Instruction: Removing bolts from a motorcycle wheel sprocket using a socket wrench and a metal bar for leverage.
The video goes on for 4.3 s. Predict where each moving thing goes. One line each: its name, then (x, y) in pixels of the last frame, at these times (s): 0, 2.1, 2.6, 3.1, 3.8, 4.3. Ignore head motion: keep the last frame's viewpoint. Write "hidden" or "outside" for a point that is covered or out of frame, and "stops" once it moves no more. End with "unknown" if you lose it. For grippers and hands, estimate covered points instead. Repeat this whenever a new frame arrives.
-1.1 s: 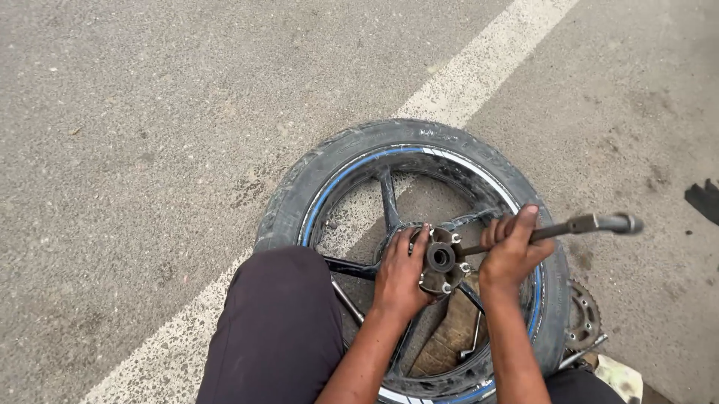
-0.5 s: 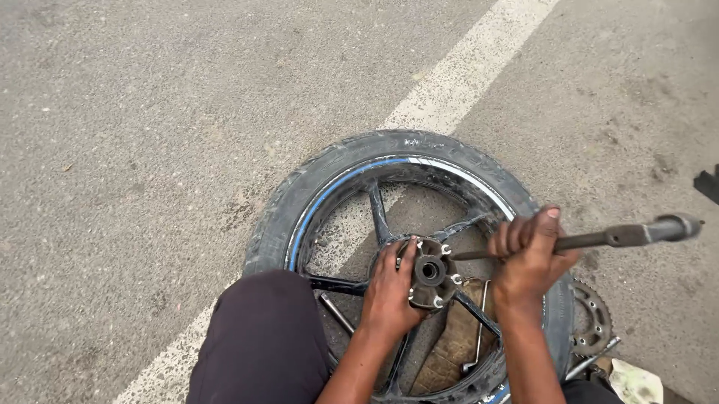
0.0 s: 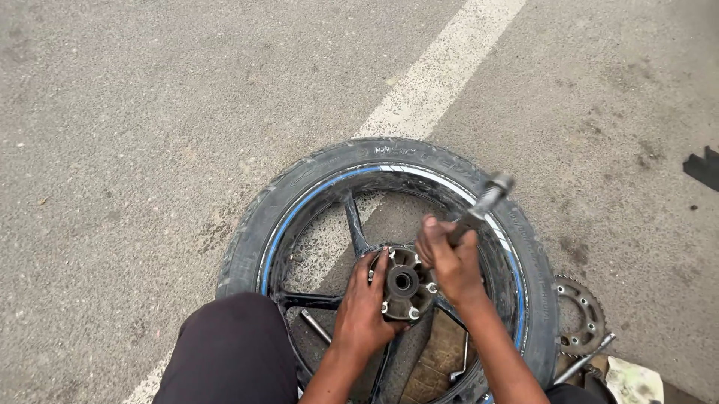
long metal socket wrench bar: (467, 222) outside outside hidden hidden hidden

